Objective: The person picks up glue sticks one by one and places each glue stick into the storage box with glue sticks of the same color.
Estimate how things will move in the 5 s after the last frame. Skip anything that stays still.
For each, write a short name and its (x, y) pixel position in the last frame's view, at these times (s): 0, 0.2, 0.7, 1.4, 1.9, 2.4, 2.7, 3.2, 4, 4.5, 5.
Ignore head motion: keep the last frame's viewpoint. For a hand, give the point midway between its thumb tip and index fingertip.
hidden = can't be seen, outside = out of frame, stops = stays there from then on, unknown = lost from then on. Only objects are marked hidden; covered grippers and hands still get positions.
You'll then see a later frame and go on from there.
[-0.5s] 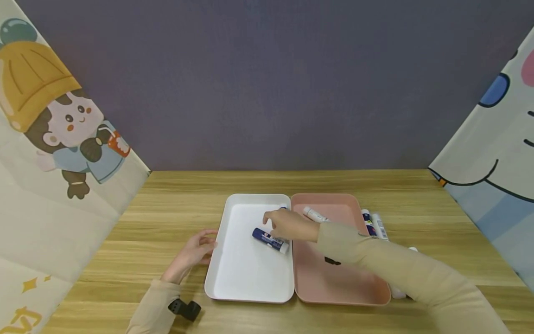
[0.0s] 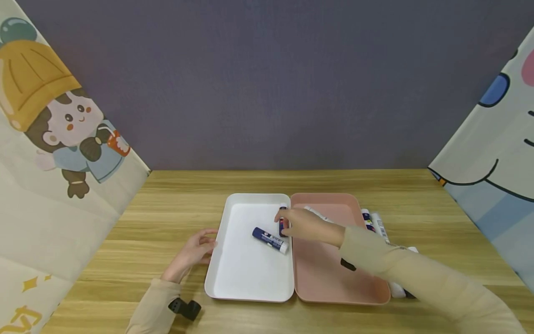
white glue stick: (413, 249) (413, 249) (413, 249) (413, 249) (413, 249) (413, 249) (413, 249) (413, 249) (424, 272) stops
right hand: (282, 230) (290, 228) (312, 229) (347, 232) (369, 235) (389, 240) (399, 242) (414, 250) (419, 257) stops

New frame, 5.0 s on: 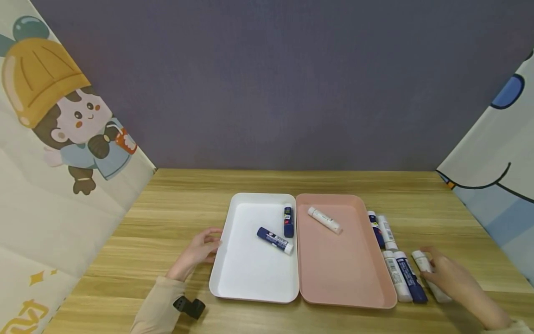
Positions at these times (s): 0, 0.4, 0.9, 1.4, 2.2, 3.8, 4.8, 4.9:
white glue stick: (431, 276) (431, 275) (428, 262) (414, 251) (382, 232) (333, 226) (321, 233) (321, 234)
right hand: (427, 263) (428, 261) (425, 250) (411, 239) (378, 224) (328, 218) (312, 221) (312, 221)

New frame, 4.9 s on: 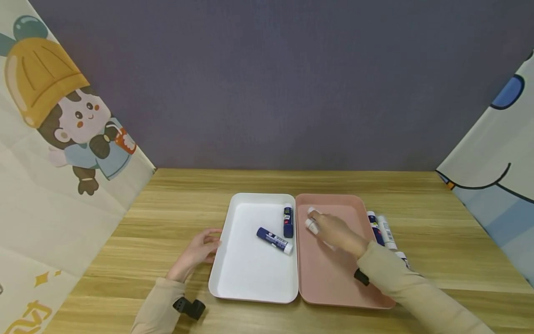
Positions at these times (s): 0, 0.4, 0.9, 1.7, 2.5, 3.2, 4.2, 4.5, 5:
right hand: (312, 222) (311, 224) (312, 227) (318, 223) (340, 217) (363, 212) (389, 217) (391, 221) (393, 224)

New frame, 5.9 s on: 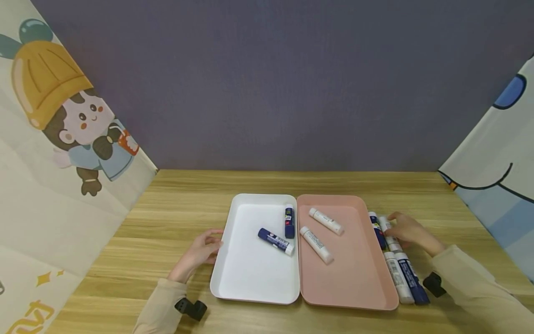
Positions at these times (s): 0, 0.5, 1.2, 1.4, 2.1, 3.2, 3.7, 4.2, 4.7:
white glue stick: (390, 234) (392, 234) (394, 230) (394, 228) (387, 218) (357, 220) (347, 225) (339, 230) (334, 235)
right hand: (394, 228) (395, 228) (397, 223) (398, 220) (389, 211) (356, 211) (345, 216) (337, 223) (330, 228)

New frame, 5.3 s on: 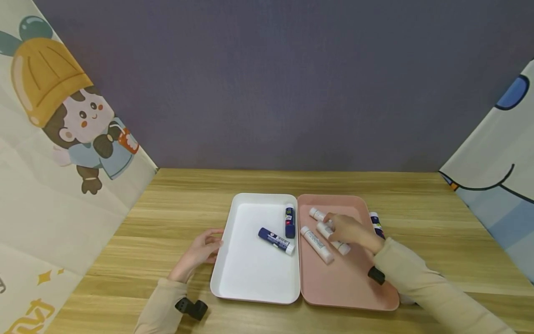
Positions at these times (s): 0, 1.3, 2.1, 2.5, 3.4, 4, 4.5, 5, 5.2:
white glue stick: (318, 215) (325, 217) (330, 212) stops
right hand: (329, 233) (332, 225) (354, 210) (365, 208) (383, 215) (383, 223) (384, 226) stops

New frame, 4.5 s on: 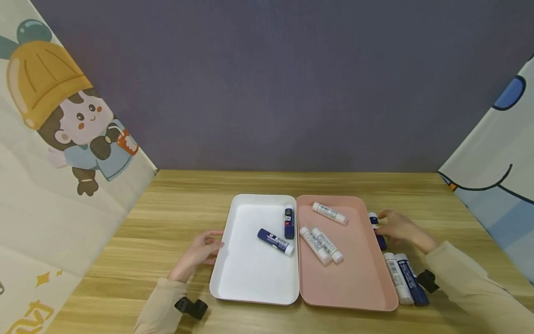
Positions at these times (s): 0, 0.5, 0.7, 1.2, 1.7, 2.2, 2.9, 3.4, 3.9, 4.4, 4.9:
blue glue stick: (378, 232) (379, 232) (380, 232) (383, 232) (383, 231) (381, 222) (372, 213) (356, 212) (338, 213) (315, 215) (300, 221)
right hand: (383, 227) (385, 229) (386, 229) (386, 230) (384, 227) (385, 220) (375, 211) (358, 210) (338, 210) (313, 213) (300, 217)

